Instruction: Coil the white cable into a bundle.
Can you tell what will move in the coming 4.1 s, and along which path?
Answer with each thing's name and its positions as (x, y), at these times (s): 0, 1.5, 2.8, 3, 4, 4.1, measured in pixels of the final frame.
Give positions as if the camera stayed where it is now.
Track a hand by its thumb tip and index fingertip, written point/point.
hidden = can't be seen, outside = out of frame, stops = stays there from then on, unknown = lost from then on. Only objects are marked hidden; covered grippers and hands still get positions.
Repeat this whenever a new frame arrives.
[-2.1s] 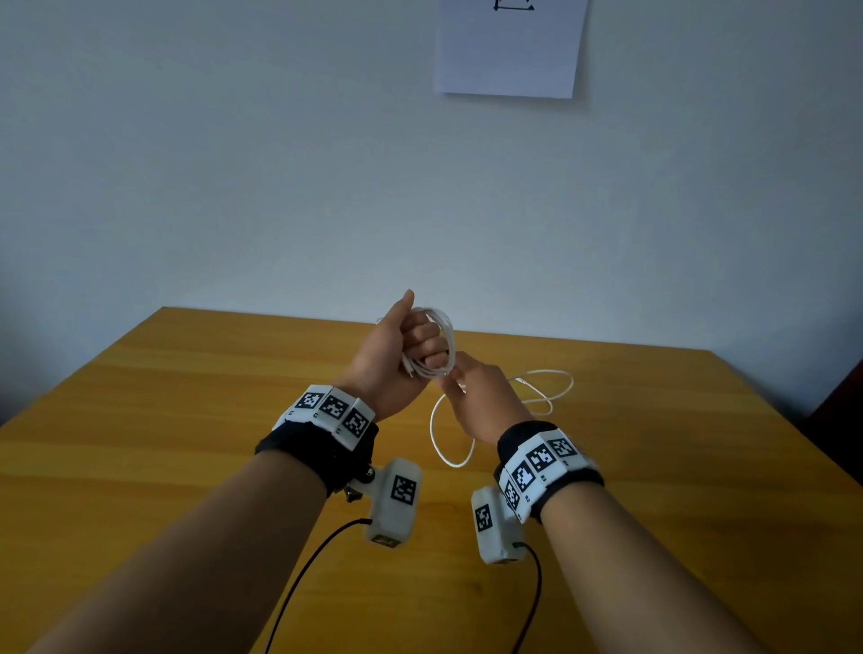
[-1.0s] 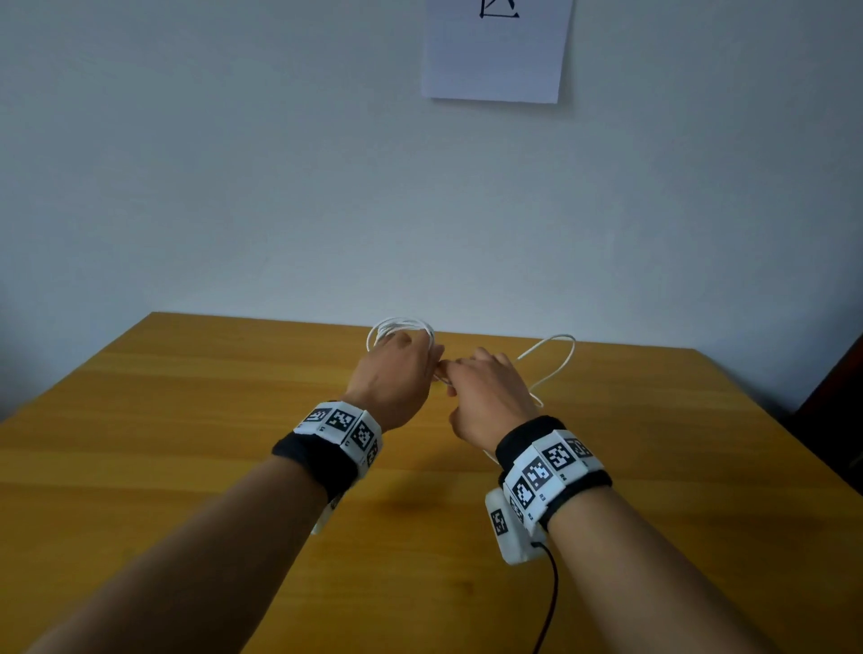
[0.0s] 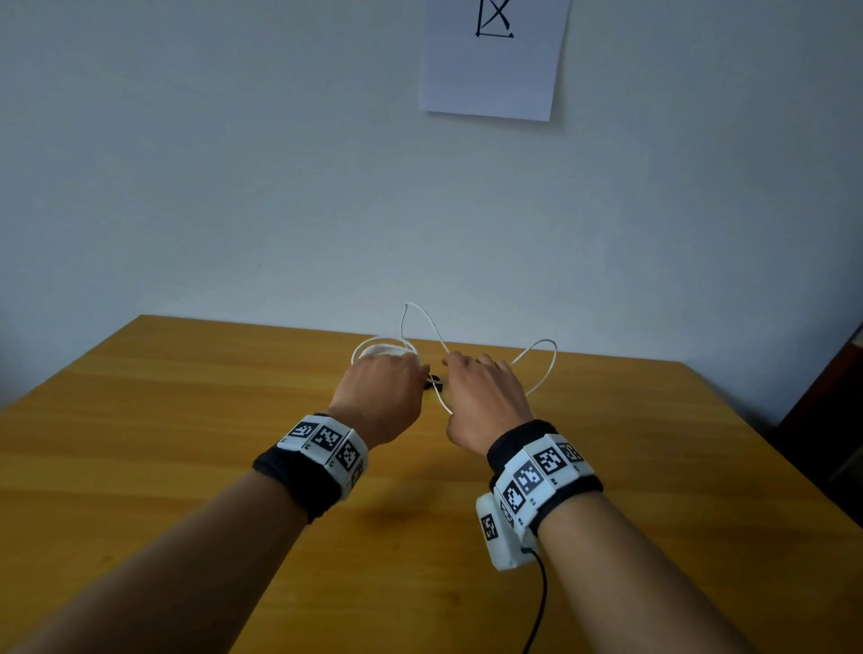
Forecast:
white cable: (402, 345) (444, 404) (439, 351) (421, 320) (417, 342) (418, 344)
left hand: (426, 362)/(408, 385) (419, 335)/(387, 373) (418, 294)/(409, 334) (381, 263)/(384, 301) (406, 285)/(413, 317) (409, 286)/(438, 309)
right hand: (461, 416)/(450, 368) (492, 421)/(494, 381) (473, 400)/(447, 364) (483, 423)/(454, 394) (435, 367)/(432, 404) (425, 369)/(425, 407)

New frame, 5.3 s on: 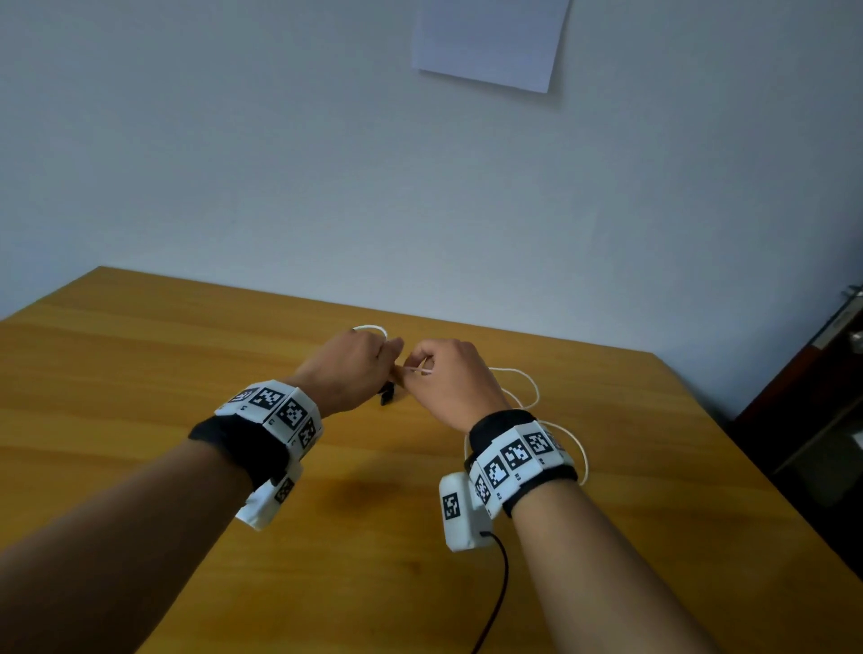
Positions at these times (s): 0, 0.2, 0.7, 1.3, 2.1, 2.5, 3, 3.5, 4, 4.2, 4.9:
white cable: (379, 332) (402, 362) (413, 361) (385, 326) (366, 323) (382, 349) (399, 369) (394, 331) (392, 328) (368, 294) (353, 330)
left hand: (401, 336)/(389, 369) (394, 337)/(369, 387) (402, 313)/(366, 337) (371, 266)/(388, 290) (393, 334)/(387, 361) (396, 343)/(387, 389) (407, 319)/(367, 340) (382, 277)/(365, 308) (385, 272)/(395, 302) (395, 283)/(423, 339) (387, 339)/(371, 367)
right hand: (386, 367)/(405, 377) (409, 350)/(423, 359) (432, 339)/(410, 346) (389, 362)/(376, 377) (385, 387)/(385, 402) (386, 369)/(402, 366) (425, 337)/(430, 364) (413, 356)/(422, 392) (378, 372)/(394, 381) (373, 372)/(388, 385) (390, 368)/(401, 383)

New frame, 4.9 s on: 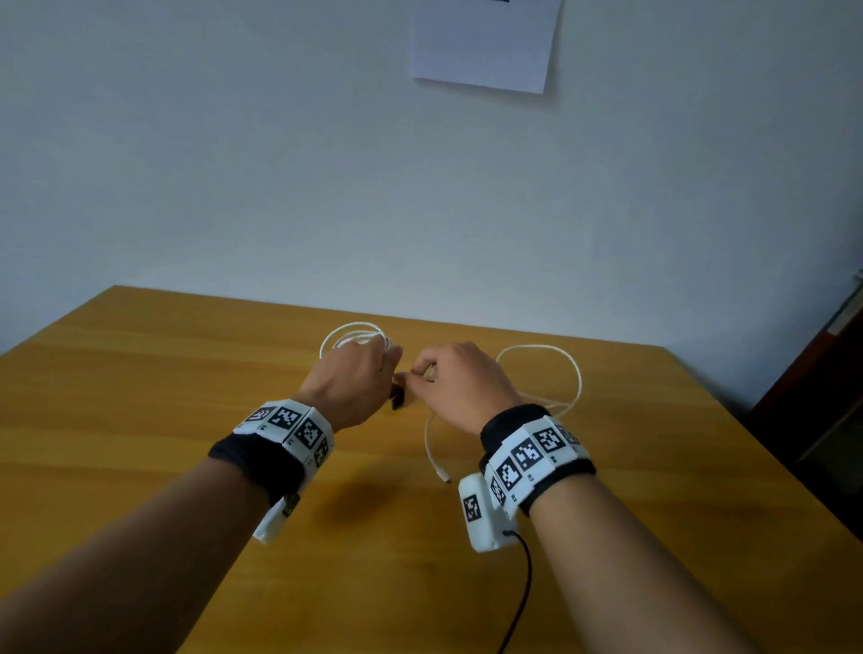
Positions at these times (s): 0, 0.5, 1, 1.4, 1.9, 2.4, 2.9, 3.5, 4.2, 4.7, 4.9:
white cable: (361, 336) (406, 380) (410, 342) (386, 319) (378, 329) (394, 361) (423, 402) (423, 355) (383, 328) (375, 324) (381, 339)
left hand: (396, 343)/(381, 372) (408, 333)/(407, 366) (383, 292)/(357, 329) (364, 265)/(378, 291) (414, 319)/(396, 366) (415, 355)/(395, 395) (424, 339)/(391, 381) (398, 298)/(375, 340) (352, 277)/(389, 297) (412, 314)/(431, 357) (431, 347)/(409, 382)
right hand: (400, 372)/(412, 387) (410, 339)/(428, 365) (429, 333)/(414, 359) (395, 372)/(394, 400) (401, 390)/(403, 401) (404, 389)/(422, 406) (430, 351)/(455, 386) (434, 347)/(420, 365) (397, 408)/(403, 418) (402, 405)/(402, 415) (407, 407)/(417, 416)

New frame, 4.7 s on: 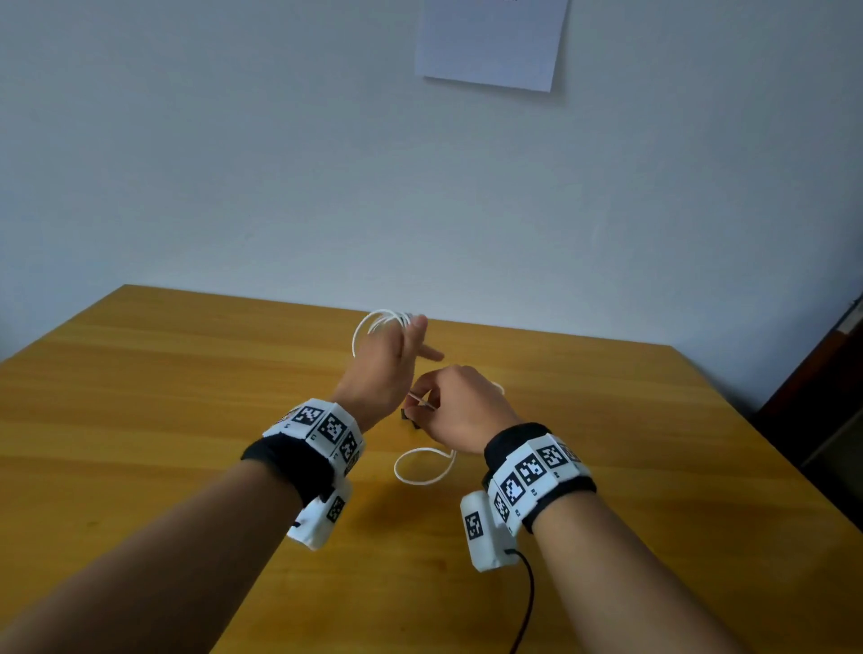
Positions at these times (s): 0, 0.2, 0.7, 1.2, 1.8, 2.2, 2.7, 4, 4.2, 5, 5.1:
white cable: (383, 322) (389, 338) (381, 350) (435, 367) (410, 409) (431, 393) (434, 353) (403, 362) (419, 393) (423, 333) (416, 332)
left hand: (420, 313)/(439, 356) (438, 345)/(417, 380) (409, 357)/(402, 375) (401, 369)/(361, 411) (443, 356)/(392, 381) (446, 336)/(402, 363) (413, 305)/(411, 337) (421, 347)/(413, 397) (429, 334)/(400, 392) (395, 287)/(397, 323) (392, 286)/(400, 318)
right hand: (410, 403)/(410, 413) (414, 405)/(425, 414) (414, 408)/(429, 408) (467, 363)/(488, 406) (472, 392)/(482, 349) (450, 384)/(432, 365) (434, 387)/(423, 391) (415, 376)/(424, 387) (433, 361)/(431, 371) (423, 366)/(408, 386) (419, 374)/(403, 391)

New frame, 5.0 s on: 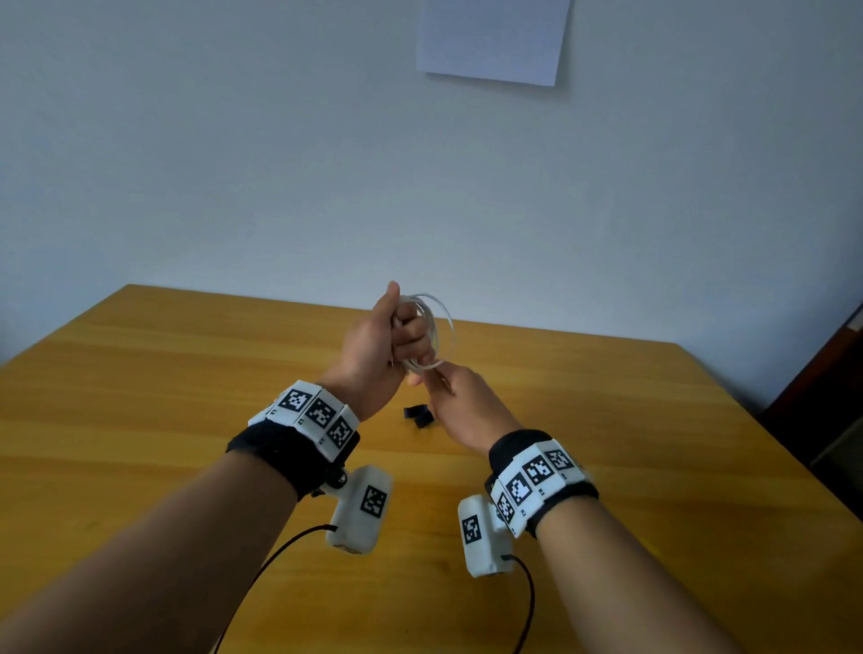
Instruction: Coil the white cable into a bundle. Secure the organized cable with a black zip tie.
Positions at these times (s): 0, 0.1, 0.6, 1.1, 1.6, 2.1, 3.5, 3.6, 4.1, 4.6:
white cable: (425, 332) (418, 330) (373, 324) (377, 355) (416, 390) (418, 363) (424, 343) (422, 346) (407, 333) (393, 330)
left hand: (396, 285)/(399, 321) (394, 284)/(401, 317) (414, 320)/(413, 358) (415, 363)/(399, 393) (428, 328)/(398, 381) (409, 300)/(389, 345) (419, 322)/(420, 340) (415, 322)/(416, 342) (397, 308)/(394, 329) (379, 309)/(377, 323)
right hand: (425, 364)/(410, 385) (421, 373)/(405, 390) (402, 392)/(402, 413) (416, 387)/(420, 398) (442, 350)/(431, 356) (438, 337)/(409, 332) (436, 317)/(429, 328) (431, 319)/(423, 330) (457, 296)/(429, 317) (409, 418)/(411, 409)

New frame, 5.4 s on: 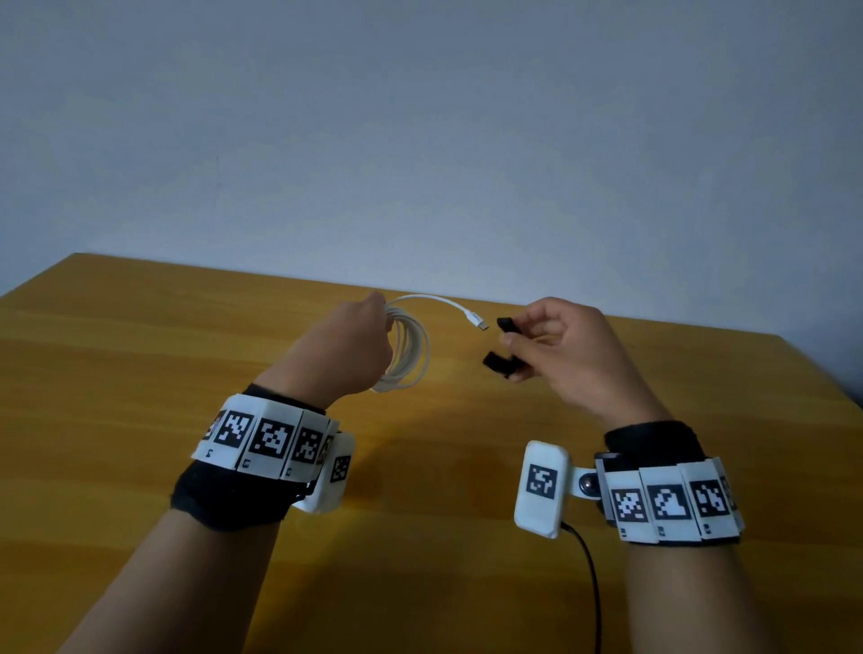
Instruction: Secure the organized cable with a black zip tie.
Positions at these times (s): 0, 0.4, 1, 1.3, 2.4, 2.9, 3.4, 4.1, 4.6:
white cable: (405, 348) (405, 351) (426, 365) (430, 369) (439, 378) (446, 385) (450, 388) (441, 378) (432, 372)
black cable tie strap: (504, 353) (516, 325) (470, 333) (463, 333) (464, 316) (458, 317) (462, 315) (437, 320) (433, 315)
left hand: (378, 325)/(383, 334) (375, 330)/(377, 336) (406, 338)/(402, 347) (408, 342)/(409, 351) (420, 344)/(421, 353) (442, 344)/(431, 362) (440, 342)/(441, 353) (429, 337)/(433, 319) (410, 329)/(424, 331)
right hand: (504, 339)/(505, 331) (508, 307)/(531, 311) (462, 320)/(491, 320) (453, 330)/(453, 298) (462, 336)/(457, 279) (487, 307)/(480, 305) (465, 313)/(458, 292) (455, 322)/(432, 319) (457, 321)/(427, 321)

